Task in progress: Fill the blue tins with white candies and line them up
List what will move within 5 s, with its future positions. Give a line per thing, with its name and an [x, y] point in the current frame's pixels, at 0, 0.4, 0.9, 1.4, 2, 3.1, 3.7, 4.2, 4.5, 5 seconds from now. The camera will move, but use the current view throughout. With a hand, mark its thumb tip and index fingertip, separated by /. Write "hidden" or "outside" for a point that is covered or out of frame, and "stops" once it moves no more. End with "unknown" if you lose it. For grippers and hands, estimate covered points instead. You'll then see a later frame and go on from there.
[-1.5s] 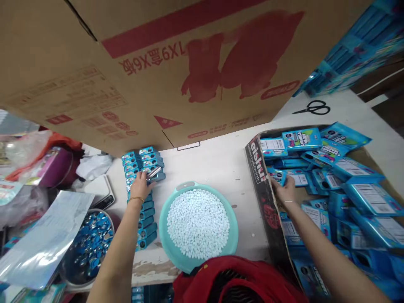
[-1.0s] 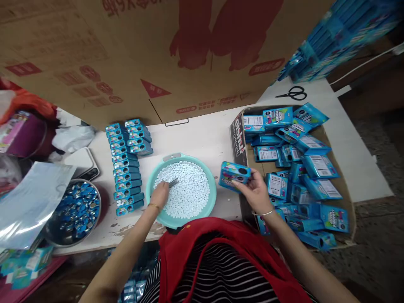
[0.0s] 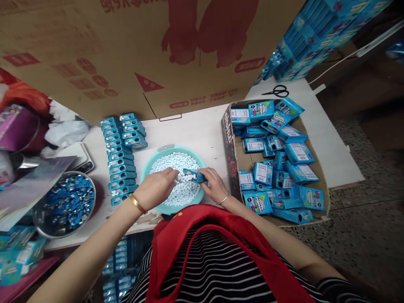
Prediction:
metal scoop: [185, 178] [173, 171] [184, 183] [180, 177] [176, 169] [184, 174] [157, 182] [186, 185] [185, 180] [187, 176]
blue candy tin: [194, 175] [195, 173] [204, 166] [197, 170] [195, 170] [193, 170] [195, 169] [203, 164] [207, 165] [191, 175]
left hand: [175, 182]/[178, 179] [163, 179]/[166, 178] [182, 187]/[185, 185] [173, 185]/[175, 180] [166, 177]/[168, 175] [174, 180]/[177, 177] [149, 183]/[153, 185] [184, 189]/[187, 184] [179, 187]/[180, 182] [174, 181]/[179, 178]
right hand: [201, 181]/[195, 173] [203, 179]/[198, 171] [208, 174]/[210, 166] [206, 177]/[200, 168] [202, 177]/[197, 169] [202, 177]/[197, 168] [204, 177]/[199, 168] [209, 172]/[209, 165] [211, 172]/[210, 165] [199, 181]/[192, 172]

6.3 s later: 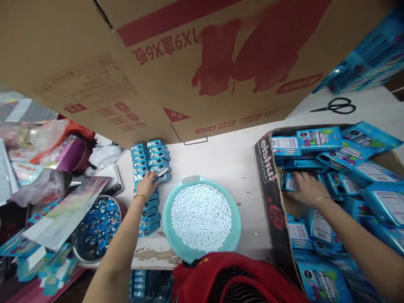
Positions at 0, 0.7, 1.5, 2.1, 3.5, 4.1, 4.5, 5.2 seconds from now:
metal scoop: [161, 173] [191, 216] [212, 227] [212, 235] [192, 216] [216, 213] [220, 220] [196, 201]
teal basin of white candies: [202, 221] [202, 221] [202, 221] [202, 221] [205, 207] [205, 211] stops
blue candy tin: [294, 182] [289, 237] [241, 229] [227, 232] [253, 208] [255, 211] [234, 216] [235, 212]
left hand: [160, 181]/[157, 174] [185, 218]/[189, 218] [201, 236]/[207, 228] [202, 244]/[198, 239] [186, 219]/[187, 217] [207, 219]/[210, 211] [209, 229]/[212, 221] [190, 210]/[193, 206]
right hand: [281, 187]/[289, 180] [295, 232]/[275, 219] [245, 236]/[241, 224] [233, 237]/[228, 225] [255, 217]/[260, 202] [257, 220]/[258, 208] [243, 223]/[236, 212] [243, 218]/[237, 208]

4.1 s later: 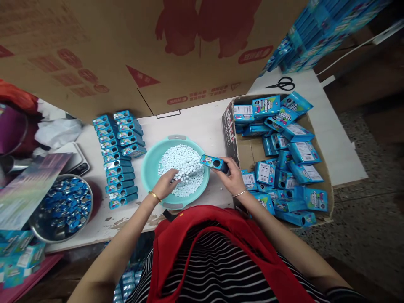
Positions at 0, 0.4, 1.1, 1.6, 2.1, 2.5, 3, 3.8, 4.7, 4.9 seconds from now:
metal scoop: [186, 175] [186, 173] [166, 165] [186, 171] [188, 171] [186, 167] [180, 167] [187, 171] [171, 159] [156, 154]
blue candy tin: [214, 163] [201, 171] [199, 165] [209, 157] [200, 169] [198, 169] [209, 158] [205, 171] [169, 154] [153, 148]
left hand: [178, 180]/[180, 174] [177, 181]/[180, 175] [161, 173]/[164, 170] [182, 174]/[184, 170] [176, 176]/[179, 174] [170, 172]/[174, 172] [176, 172]/[180, 171] [176, 177]/[179, 174] [161, 169]/[161, 162] unknown
right hand: [216, 170]/[217, 161] [205, 174]/[200, 165] [206, 172]/[201, 163] [213, 166]/[214, 157] [205, 174]/[199, 164] [202, 175]/[198, 166] [215, 169]/[215, 159] [207, 174]/[202, 165] [188, 170]/[187, 155] [234, 123]/[234, 117]

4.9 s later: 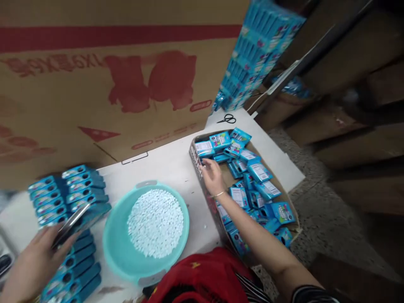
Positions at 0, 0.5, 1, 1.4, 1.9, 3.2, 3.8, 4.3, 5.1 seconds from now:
metal scoop: [126, 219] [95, 213] [138, 159] [140, 171] [153, 249] [164, 237] [144, 226] [169, 219] [168, 235]
blue candy tin: [118, 229] [95, 213] [86, 203] [86, 203] hidden hidden hidden hidden hidden
blue candy tin: [235, 149] [238, 151] [227, 179] [191, 225] [199, 252] [172, 231] [183, 217] [194, 209] [173, 227]
right hand: [202, 168]/[201, 161] [230, 159]/[233, 144] [232, 182]/[230, 163] [201, 224]/[181, 211] [223, 278]/[186, 241] [179, 234]/[171, 228] [188, 222]/[184, 213] [195, 215]/[195, 205] [182, 231]/[172, 224]

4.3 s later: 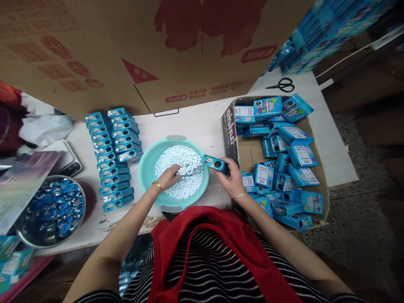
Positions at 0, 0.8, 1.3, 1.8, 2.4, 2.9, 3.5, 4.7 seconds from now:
metal scoop: [187, 170] [191, 175] [172, 174] [186, 173] [192, 175] [165, 165] [189, 170] [194, 179]
blue candy tin: [215, 164] [193, 173] [209, 164] [214, 164] [193, 173] [207, 165] [216, 164] [192, 175]
left hand: [180, 175]/[183, 171] [176, 180]/[179, 182] [168, 178]/[171, 177] [180, 179]/[182, 174] [176, 180]/[180, 180] [154, 167]/[158, 168] [181, 173]/[184, 170] [188, 183]/[191, 171]
right hand: [215, 170]/[218, 161] [200, 179]/[193, 170] [211, 171]/[212, 162] [215, 170]/[217, 162] [200, 179]/[194, 170] [211, 172]/[211, 162] [216, 170]/[219, 161] [194, 183]/[193, 171]

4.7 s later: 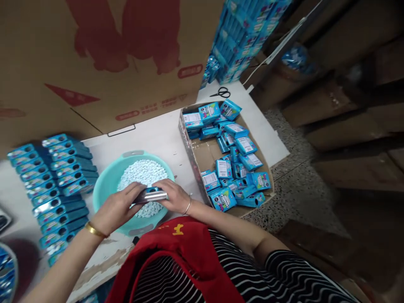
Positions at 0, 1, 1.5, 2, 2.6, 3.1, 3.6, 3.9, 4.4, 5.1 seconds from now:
metal scoop: [151, 196] [74, 188] [113, 195] [149, 199] [147, 191] [145, 194] [124, 197] [144, 189] [163, 181] [165, 182]
teal basin of white candies: [134, 193] [134, 193] [134, 193] [134, 193] [134, 193] [134, 193] [141, 197] [148, 195] [161, 186] [160, 184]
cardboard tray of blue tins: [227, 157] [227, 157] [227, 157] [227, 157] [227, 157] [227, 157] [227, 157] [227, 157] [237, 155] [243, 151]
blue candy tin: [150, 193] [79, 194] hidden hidden hidden hidden hidden hidden hidden hidden
blue candy tin: [223, 168] [212, 161] [187, 206] [197, 199] [175, 180] [156, 189] [158, 179] [167, 174] [195, 161] [173, 176]
left hand: [145, 202]/[148, 189] [76, 195]/[71, 196] [104, 206]/[105, 204] [150, 201]/[151, 199] [139, 198]/[140, 192] [131, 202]/[136, 195] [113, 206]/[119, 203] [142, 195]/[147, 190] [163, 185]/[164, 179] [154, 191]/[158, 186]
right hand: [155, 200]/[150, 188] [216, 160]/[211, 149] [207, 178]/[171, 188] [201, 192]/[183, 191] [178, 188]/[178, 177] [164, 194]/[155, 185] [159, 180]/[161, 172] [167, 168]/[171, 165] [198, 157]/[197, 154] [182, 180]/[174, 172]

